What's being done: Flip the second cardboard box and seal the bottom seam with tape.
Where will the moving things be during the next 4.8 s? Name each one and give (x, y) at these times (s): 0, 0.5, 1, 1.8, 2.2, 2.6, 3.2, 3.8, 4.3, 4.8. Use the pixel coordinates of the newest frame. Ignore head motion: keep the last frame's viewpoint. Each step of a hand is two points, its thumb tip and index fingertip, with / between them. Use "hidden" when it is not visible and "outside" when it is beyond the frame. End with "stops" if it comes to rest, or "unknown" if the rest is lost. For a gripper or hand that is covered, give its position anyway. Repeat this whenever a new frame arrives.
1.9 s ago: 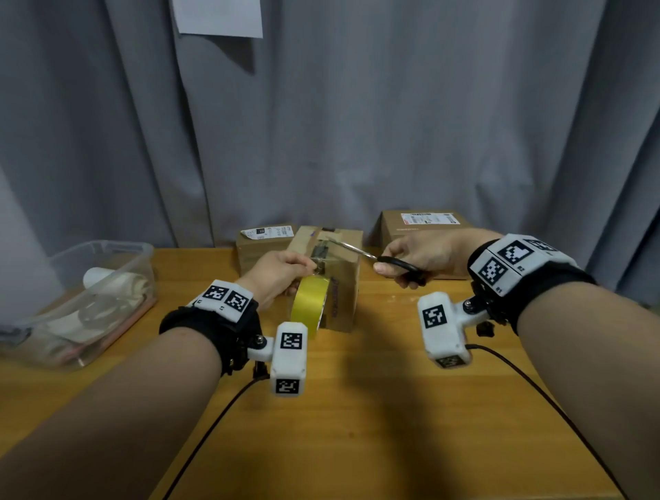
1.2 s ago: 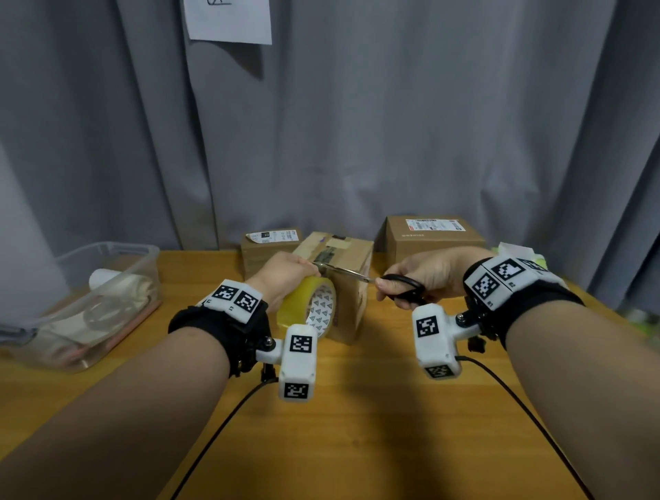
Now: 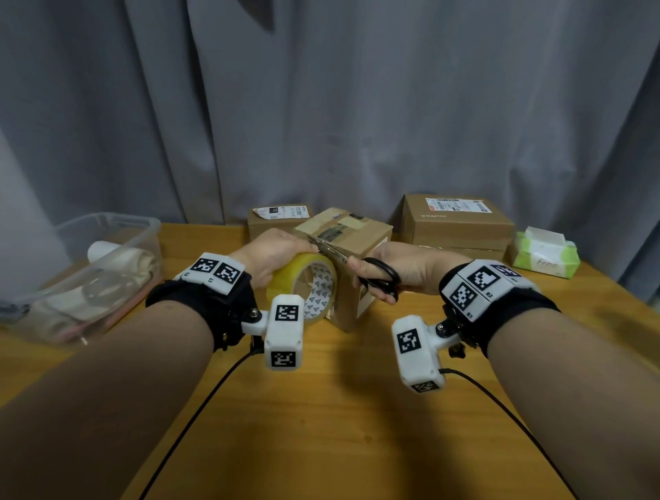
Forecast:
yellowish packing tape roll: (305, 286) (265, 307) (267, 327) (233, 306) (253, 312) stops
black-handled scissors: (361, 268) (363, 317) (357, 338) stops
Decathlon cardboard box: (348, 258) (348, 258) (348, 258) (334, 267) (344, 266) (346, 271) (343, 265) (346, 266) (357, 272) (353, 260)
left hand: (319, 249)/(317, 255) (285, 261)/(282, 262) (291, 292)/(286, 283) (278, 323)/(291, 300) (303, 283)/(297, 247) (363, 262)/(354, 225) (358, 230)/(340, 206) (335, 235)/(322, 223) (338, 242)/(337, 239) (342, 264)/(328, 233)
right hand: (342, 258)/(355, 290) (354, 333)/(367, 327) (354, 275)/(356, 282) (318, 246)/(336, 215) (342, 260)/(351, 216) (364, 267)/(365, 220) (378, 239)/(391, 239) (375, 250)/(370, 234) (377, 256)/(377, 235) (378, 252)/(384, 231)

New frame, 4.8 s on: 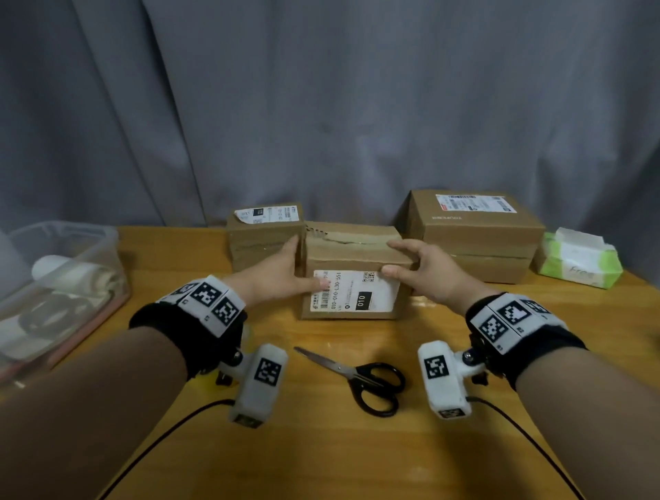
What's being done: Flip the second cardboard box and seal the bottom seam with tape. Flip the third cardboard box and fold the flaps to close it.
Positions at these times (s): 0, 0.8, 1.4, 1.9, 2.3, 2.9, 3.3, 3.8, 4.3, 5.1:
Decathlon cardboard box: (351, 270) (371, 231) (389, 219) (406, 226) stops
small cardboard box with 122 label: (265, 234) (265, 234) (269, 234) (268, 234) (316, 256) (345, 278) (337, 272) (344, 273) (332, 294) (327, 294)
left hand: (334, 284)/(318, 243) (347, 216)/(348, 197) (250, 209)/(249, 203) (246, 225)/(237, 227) (280, 257)/(280, 258) (299, 267)/(292, 269) (297, 267)/(294, 272) (301, 265)/(294, 232) (301, 265)/(297, 269) (338, 273)/(344, 266)
right hand: (379, 267)/(386, 239) (394, 226)/(394, 210) (324, 212)/(326, 186) (289, 220)/(300, 224) (344, 255)/(351, 250) (376, 288)/(393, 275) (375, 265)/(381, 263) (381, 274)/(398, 237) (368, 308)/(362, 286) (342, 298)/(349, 287)

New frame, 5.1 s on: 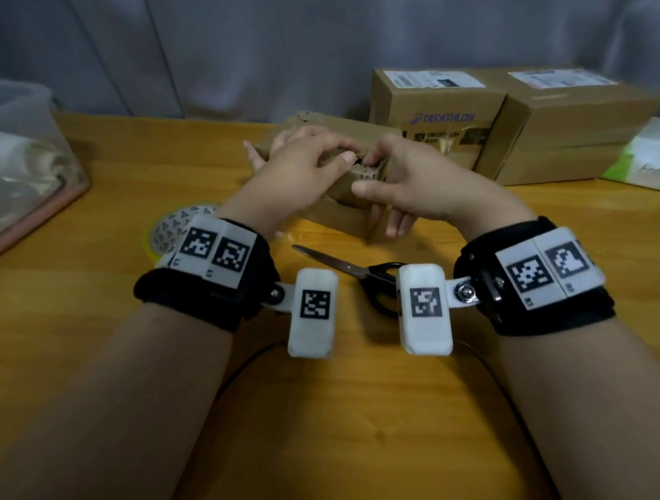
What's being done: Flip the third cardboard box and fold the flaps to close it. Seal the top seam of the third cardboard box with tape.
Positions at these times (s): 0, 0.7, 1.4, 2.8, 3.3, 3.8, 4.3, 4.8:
yellowish packing tape roll: (183, 229) (183, 229) hidden (365, 93) (355, 160) (352, 124) (335, 138) (345, 153)
left hand: (351, 148)/(358, 143) (363, 150)/(351, 172) (326, 147)/(301, 148) (362, 103)/outside (324, 88)/(322, 94) (321, 68)/(320, 35) (311, 92)/(305, 118) (328, 45)/(324, 59)
right hand: (355, 181)/(364, 169) (363, 140)/(373, 123) (337, 150)/(378, 142) (365, 123)/(349, 112) (334, 78)/(345, 112) (336, 56)/(351, 85) (316, 89)/(339, 97) (343, 64)/(321, 60)

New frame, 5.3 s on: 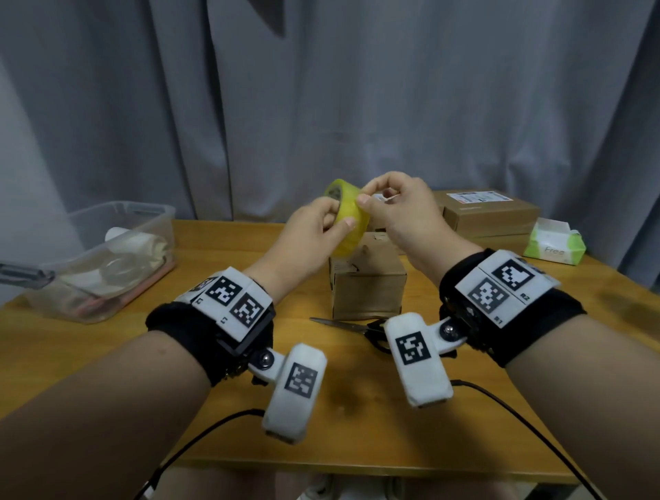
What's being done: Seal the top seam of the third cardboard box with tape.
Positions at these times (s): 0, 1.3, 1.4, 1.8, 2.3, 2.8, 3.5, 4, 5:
yellowish packing tape roll: (348, 216) (367, 252) (362, 250) (348, 237) (347, 238) (356, 232) (361, 219) (366, 242) (356, 239)
left hand: (353, 215)/(350, 217) (345, 240)/(356, 222) (339, 226)/(346, 211) (330, 205)/(329, 192) (327, 207)/(326, 200) (334, 219)/(322, 208) (375, 265)/(358, 263) (373, 279)/(370, 277) (349, 277)/(350, 275)
right hand: (357, 193)/(363, 188) (363, 214)/(373, 183) (356, 214)/(361, 184) (361, 205)/(362, 189) (358, 209)/(364, 189) (351, 209)/(363, 192) (384, 170)/(391, 173) (391, 185)/(384, 191) (375, 204)/(368, 198)

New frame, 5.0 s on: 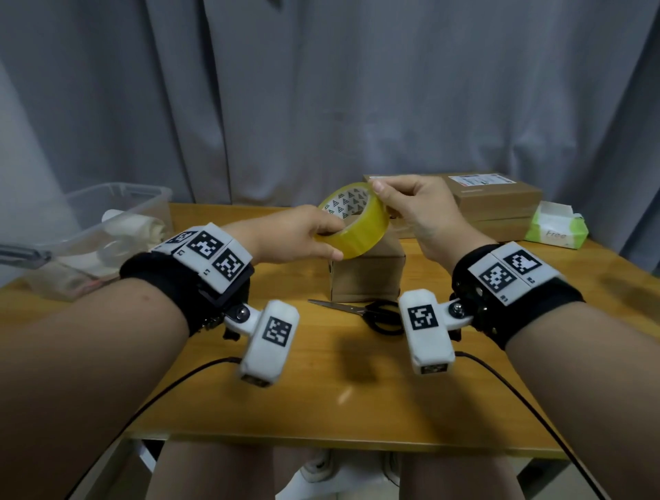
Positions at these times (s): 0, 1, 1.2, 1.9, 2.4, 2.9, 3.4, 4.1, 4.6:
yellowish packing tape roll: (354, 219) (350, 218) (351, 215) (350, 223) (342, 227) (328, 226) (327, 221) (303, 237) (302, 239)
left hand: (347, 258)/(348, 255) (352, 230)/(363, 223) (354, 228)/(365, 222) (356, 234)/(365, 227) (344, 240)/(352, 239) (337, 238)/(341, 237) (337, 230)/(335, 232) (320, 199)/(293, 225) (319, 212)/(289, 231)
right hand: (374, 183)/(366, 177) (375, 182)/(375, 184) (366, 178)/(372, 184) (363, 182)/(372, 192) (374, 214)/(374, 203) (358, 204)/(361, 204) (355, 200)/(361, 200) (375, 200)/(375, 203) (389, 185)/(391, 189)

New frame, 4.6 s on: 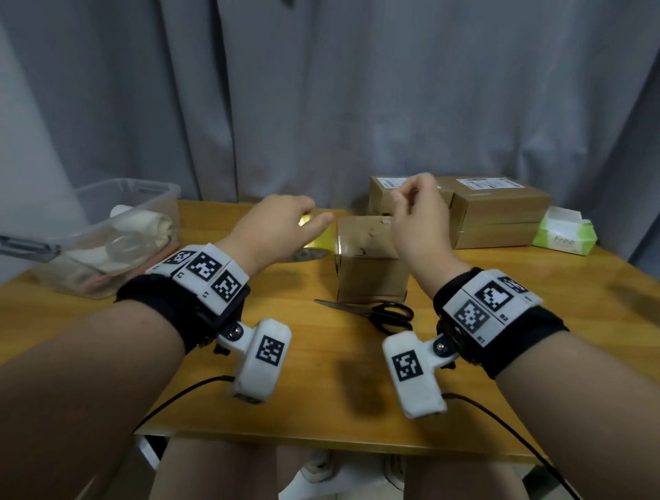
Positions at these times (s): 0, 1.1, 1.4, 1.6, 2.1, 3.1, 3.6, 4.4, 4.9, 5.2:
yellowish packing tape roll: (311, 239) (297, 257) (294, 255) (291, 249) (315, 233) (325, 239) (333, 255) (288, 266) (296, 265) (301, 266)
left hand: (329, 212)/(299, 230) (311, 231)/(282, 246) (305, 235)/(275, 246) (304, 231)/(271, 242) (309, 207)/(290, 229) (329, 218)/(305, 238) (343, 243)/(328, 250) (317, 232)/(313, 229) (331, 233)/(315, 249) (340, 234)/(327, 246)
right hand: (400, 186)/(402, 191) (338, 331)/(345, 294) (329, 257)/(312, 223) (310, 270)/(306, 245) (347, 206)/(330, 217) (346, 208)/(361, 212) (367, 219)/(371, 210) (382, 211)/(397, 218) (391, 218)/(409, 230) (387, 232)/(407, 234)

